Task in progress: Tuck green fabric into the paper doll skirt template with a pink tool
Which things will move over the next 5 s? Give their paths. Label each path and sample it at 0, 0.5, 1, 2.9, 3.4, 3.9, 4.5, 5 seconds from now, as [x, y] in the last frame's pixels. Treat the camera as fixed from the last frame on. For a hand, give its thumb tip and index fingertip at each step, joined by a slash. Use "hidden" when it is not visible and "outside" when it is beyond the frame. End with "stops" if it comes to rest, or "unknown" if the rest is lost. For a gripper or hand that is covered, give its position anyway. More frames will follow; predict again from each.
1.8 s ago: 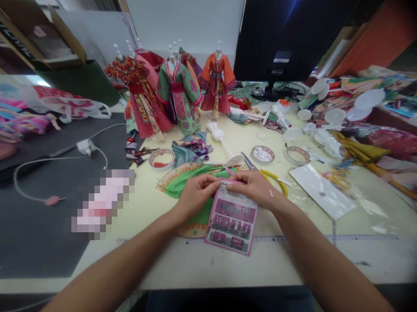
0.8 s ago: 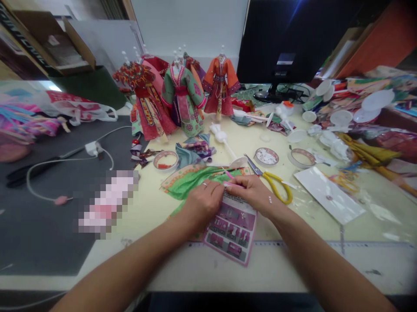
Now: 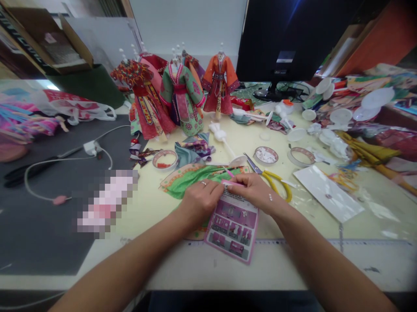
pink printed packet: [233, 222] [233, 223] [234, 223] [233, 237] [226, 215] [221, 196] [219, 196] [225, 201]
pink pen-shaped tool: [231, 175] [231, 176] [230, 176] hidden [235, 172] [236, 168] [236, 162] [233, 165]
left hand: [221, 190]/[222, 191] [221, 190]/[219, 194] [222, 187]/[220, 192] [241, 211]/[252, 201] [222, 181]/[216, 167] [206, 168]/[197, 157] [206, 168]/[199, 157] [212, 180]/[218, 173]
right hand: [227, 186]/[233, 194] [226, 187]/[232, 195] [226, 188]/[232, 195] [227, 199]/[229, 204] [230, 181]/[231, 188] [235, 173]/[229, 172] [236, 174]/[229, 173] [230, 177]/[226, 175]

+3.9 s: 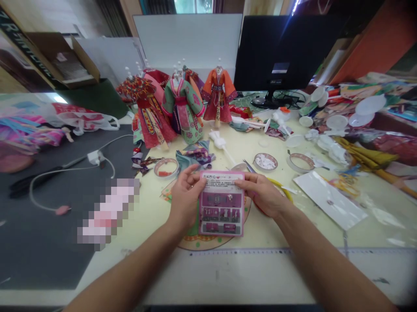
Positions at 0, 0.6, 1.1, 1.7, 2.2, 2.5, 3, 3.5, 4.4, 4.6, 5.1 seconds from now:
pink printed packet: [222, 204] [219, 204] [226, 209] [224, 215] [223, 219] [218, 214] [221, 211] [224, 228] [324, 207] [335, 203] [317, 208]
pink pen-shaped tool: [235, 175] [236, 170] [232, 173] [229, 177] [227, 178] [230, 175] [233, 173] [228, 183] [318, 167] [325, 166] [283, 170]
left hand: [207, 176]/[198, 165] [207, 177]/[199, 165] [212, 188]/[219, 182] [222, 188]/[224, 188] [217, 188]/[219, 189] [207, 177]/[208, 180] [192, 165]/[193, 171] [194, 167]/[197, 171] [208, 177]/[207, 179] [213, 181]/[210, 182] [213, 178]/[217, 178]
right hand: [235, 181]/[229, 179] [236, 182]/[230, 181] [230, 185]/[226, 183] [225, 191]/[220, 191] [225, 193]/[220, 193] [229, 189]/[224, 187] [232, 187]/[228, 186] [230, 198]/[228, 199] [325, 179]/[316, 176] [332, 176]/[323, 175] [280, 187]/[273, 183]

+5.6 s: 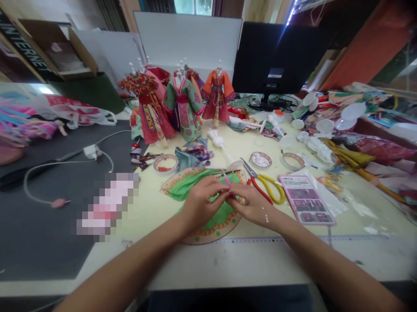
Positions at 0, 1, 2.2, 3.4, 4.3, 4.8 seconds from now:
pink pen-shaped tool: [227, 181] [236, 173] [232, 177] [235, 175] [233, 177] [227, 181]
left hand: [227, 193]/[234, 189] [225, 186]/[225, 190] [221, 191]/[223, 197] [219, 177]/[223, 178] [220, 179]/[222, 184] [216, 177]/[216, 186]
right hand: [228, 198]/[223, 203] [229, 188]/[223, 186] [230, 191]/[226, 194] [232, 191]/[222, 179] [231, 192]/[219, 180] [225, 197]/[216, 181]

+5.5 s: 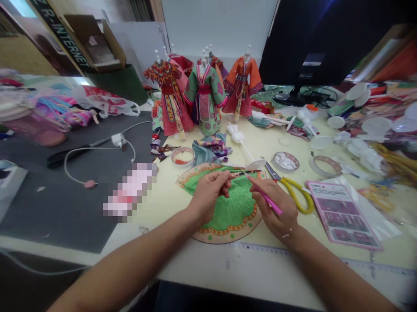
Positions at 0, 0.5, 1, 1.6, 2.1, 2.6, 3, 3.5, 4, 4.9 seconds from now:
pink pen-shaped tool: [266, 197] [265, 204] [267, 202] [269, 202] [267, 202] [266, 204] [259, 211] [245, 228] [248, 226] [263, 201]
green fabric doll skirt: [224, 205] [224, 205] [224, 205] [224, 205] [224, 205] [224, 205] [224, 205] [224, 205] [222, 203] [227, 195]
left hand: [232, 171]/[235, 179] [233, 172]/[237, 179] [234, 174]/[238, 181] [234, 173]/[237, 181] [237, 176]/[237, 182] [236, 176]/[236, 180] [219, 159]/[219, 162] [199, 194]/[198, 197] [204, 202]/[205, 204] [212, 196]/[214, 200]
right hand: [256, 194]/[250, 178] [256, 201]/[249, 193] [257, 199]/[250, 191] [259, 199]/[251, 191] [258, 200]/[250, 193] [257, 202]/[249, 197] [248, 212]/[240, 207] [237, 228]/[223, 221] [247, 224]/[235, 219] [263, 202]/[252, 197]

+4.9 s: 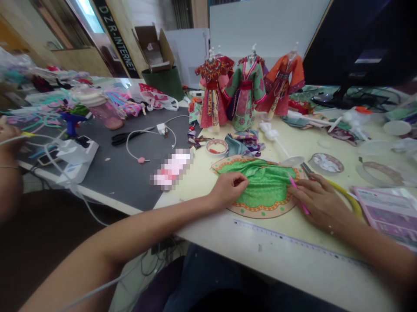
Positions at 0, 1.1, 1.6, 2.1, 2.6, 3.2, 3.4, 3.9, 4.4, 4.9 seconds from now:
pink pen-shaped tool: [299, 196] [271, 221] [277, 222] [274, 221] stops
left hand: [248, 182]/[248, 186] [250, 169]/[247, 172] [249, 178]/[247, 181] [245, 190]/[243, 192] [245, 198]/[243, 199] [246, 199]/[243, 201] stops
right hand: [299, 197]/[287, 190] [264, 216]/[252, 210] [268, 218]/[260, 213] [266, 219]/[258, 217] [266, 220]/[260, 218] [265, 219]/[259, 217] [266, 219]/[260, 218] [265, 217]/[259, 216] [268, 216]/[261, 217] [264, 219]/[258, 218]

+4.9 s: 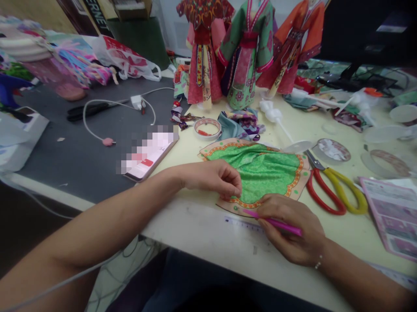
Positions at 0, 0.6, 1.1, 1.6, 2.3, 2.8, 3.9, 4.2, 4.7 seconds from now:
pink pen-shaped tool: [274, 223] [272, 221] [272, 222] [272, 221] [275, 210] [286, 204] [289, 214] [288, 218] [288, 215]
left hand: [242, 197]/[238, 199] [233, 223]/[234, 229] [239, 220]/[237, 225] [239, 217]/[238, 221] [239, 219]/[237, 224] [247, 185]/[241, 187] stops
right hand: [264, 220]/[257, 220] [263, 220]/[258, 219] [264, 221]/[260, 219] [263, 221]/[260, 218] [266, 211]/[263, 211] [275, 206]/[268, 197] [280, 216]/[272, 205] [279, 219]/[269, 207] [278, 215]/[269, 203]

